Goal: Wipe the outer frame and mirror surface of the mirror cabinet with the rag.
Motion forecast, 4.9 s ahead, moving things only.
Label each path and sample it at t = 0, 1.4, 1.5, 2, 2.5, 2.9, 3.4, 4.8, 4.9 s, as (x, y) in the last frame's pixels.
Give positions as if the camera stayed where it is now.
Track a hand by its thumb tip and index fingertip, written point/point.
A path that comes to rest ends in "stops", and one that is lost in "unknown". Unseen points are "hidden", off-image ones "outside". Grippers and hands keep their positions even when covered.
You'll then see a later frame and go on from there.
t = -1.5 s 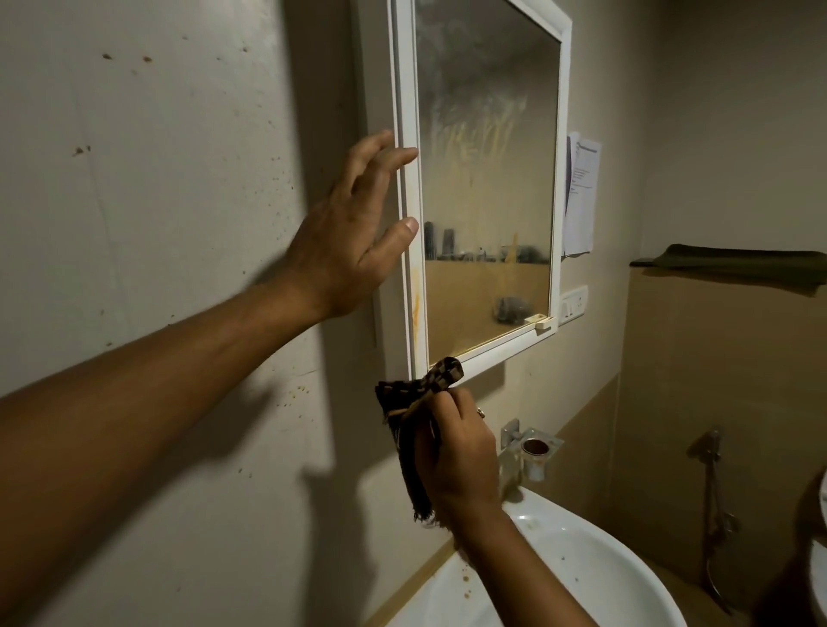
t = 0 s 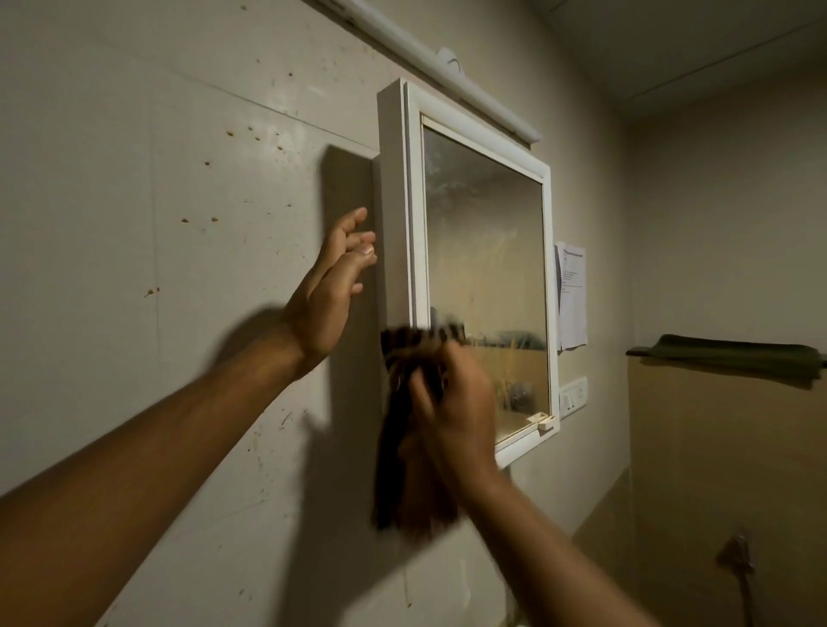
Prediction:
checked brown and black rag: (403, 427) (416, 491) (413, 516) (437, 518) (489, 482) (419, 489) (393, 329) (423, 102) (434, 137)
left hand: (363, 243)/(365, 206) (409, 280)/(385, 241) (420, 309)/(394, 266) (454, 344)/(416, 294) (445, 346)/(411, 294) (408, 288)/(382, 254) (309, 215)/(292, 183) (360, 60)/(359, 30) (363, 58)/(362, 27)
right hand: (417, 371)/(414, 357) (418, 438)/(420, 428) (418, 473)/(422, 465) (438, 533)/(440, 504) (490, 500)/(486, 469) (417, 490)/(404, 456) (389, 318)/(388, 299) (427, 117)/(429, 106) (447, 119)/(452, 124)

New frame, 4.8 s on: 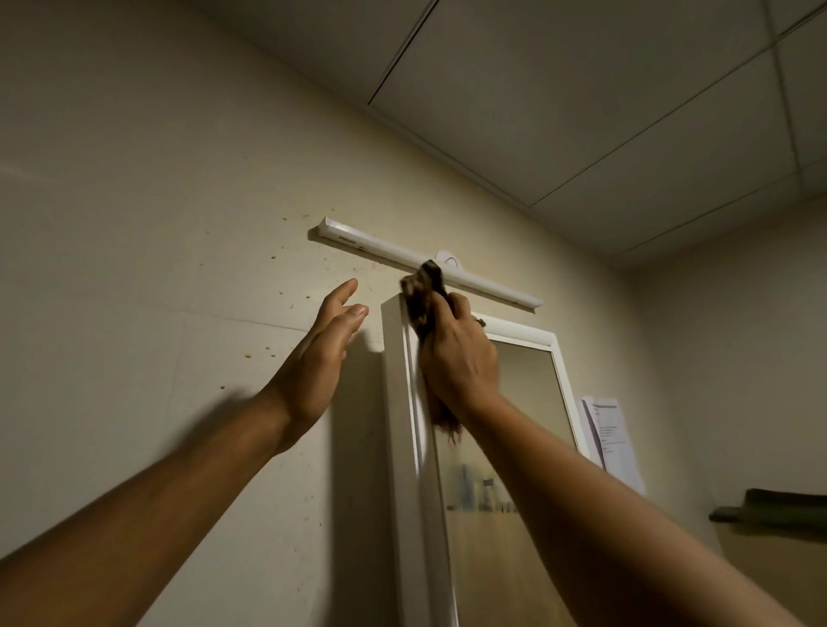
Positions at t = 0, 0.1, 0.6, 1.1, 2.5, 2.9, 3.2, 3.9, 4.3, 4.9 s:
checked brown and black rag: (421, 308) (435, 333) (456, 316) (528, 327) outside outside outside (578, 617) (581, 553) (441, 433)
left hand: (355, 306)/(358, 274) (358, 304)/(360, 271) (408, 292)/(398, 257) (435, 306)/(416, 263) (586, 519)/(569, 445) (557, 610)/(548, 507) outside/(532, 535) (485, 489)/(491, 453) (460, 381)/(454, 355) (426, 316)/(414, 283)
right hand: (425, 321)/(427, 309) (445, 318)/(451, 319) (456, 326)/(458, 304) (526, 329)/(535, 319) outside outside outside (555, 517)/(545, 510) (541, 428)/(534, 420) (428, 424)/(437, 371)

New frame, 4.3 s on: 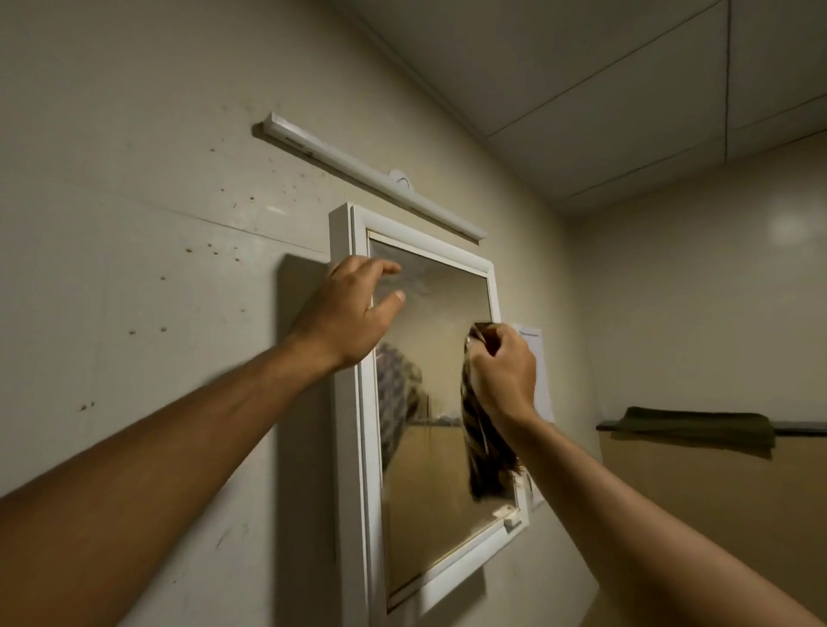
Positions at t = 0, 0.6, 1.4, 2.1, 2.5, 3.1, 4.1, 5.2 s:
checked brown and black rag: (483, 427) (379, 332) (389, 325) (402, 277) (475, 322) (393, 310) (457, 318) (483, 378)
left hand: (398, 284)/(396, 263) (372, 222)/(362, 191) (364, 223)/(356, 182) (386, 246)/(366, 197) (386, 255)/(362, 203) (374, 238)/(354, 197) (387, 268)/(363, 216) (400, 290)/(374, 237)
right hand: (465, 332)/(461, 326) (368, 323)/(379, 279) (359, 325)/(376, 280) (402, 287)/(410, 251) (467, 309)/(478, 288) (359, 312)/(379, 265) (430, 305)/(453, 279) (472, 382)/(494, 356)

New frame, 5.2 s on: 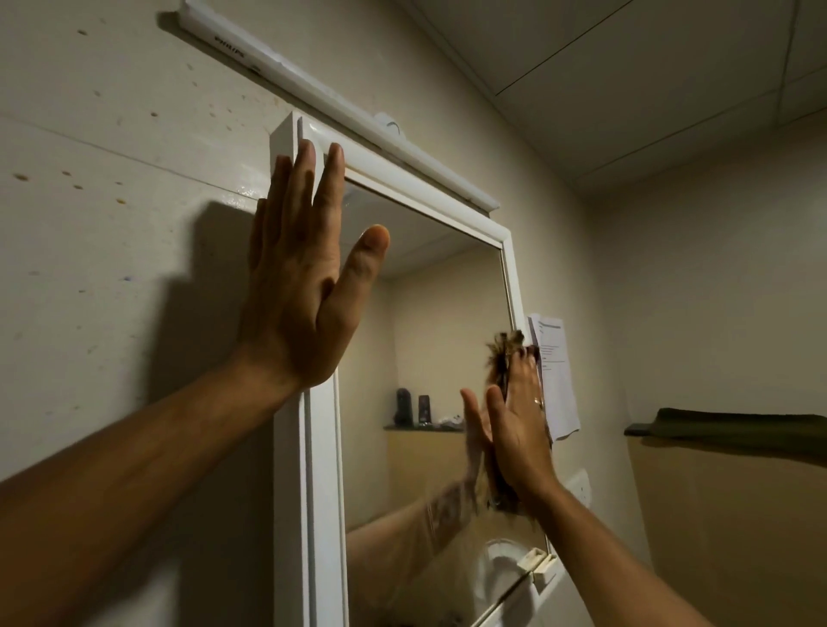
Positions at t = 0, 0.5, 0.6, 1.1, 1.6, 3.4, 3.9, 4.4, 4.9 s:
checked brown and black rag: (504, 381) (393, 438) (399, 476) (500, 390) (406, 466) hidden (518, 546) outside outside
left hand: (370, 236)/(329, 155) (365, 225)/(325, 146) (369, 237)/(328, 158) (369, 256)/(327, 180) (379, 259)/(333, 180) unknown
right hand: (489, 387)/(516, 352) (296, 489)/(363, 369) (290, 555)/(354, 413) (490, 408)/(512, 365) (318, 516)/(398, 399) unknown

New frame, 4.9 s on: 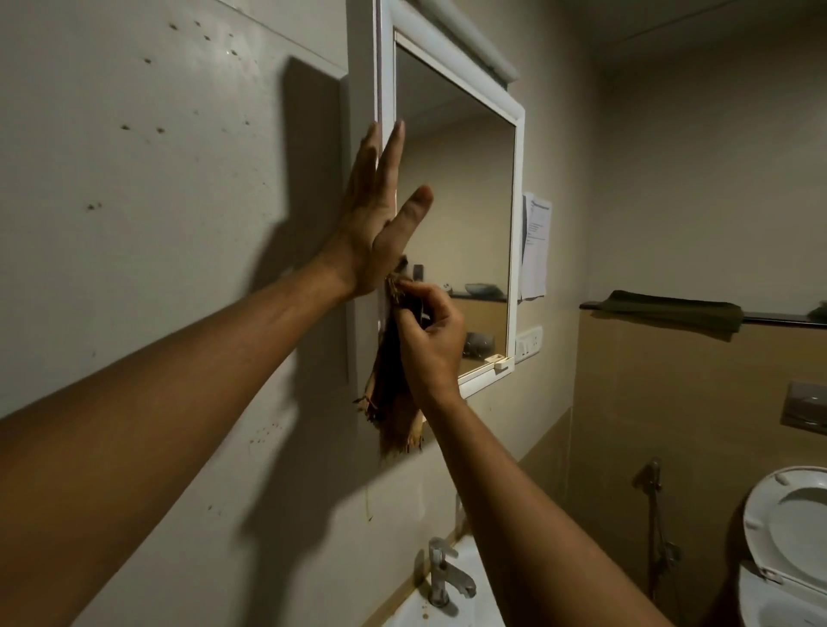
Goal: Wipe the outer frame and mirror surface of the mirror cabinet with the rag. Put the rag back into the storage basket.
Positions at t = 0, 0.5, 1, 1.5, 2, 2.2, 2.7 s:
checked brown and black rag: (392, 381) (390, 497) outside hidden hidden hidden hidden
left hand: (426, 189)/(395, 131) (412, 290)/(371, 243) unknown
right hand: (402, 310)/(399, 293) (401, 442)/(389, 416) outside unknown

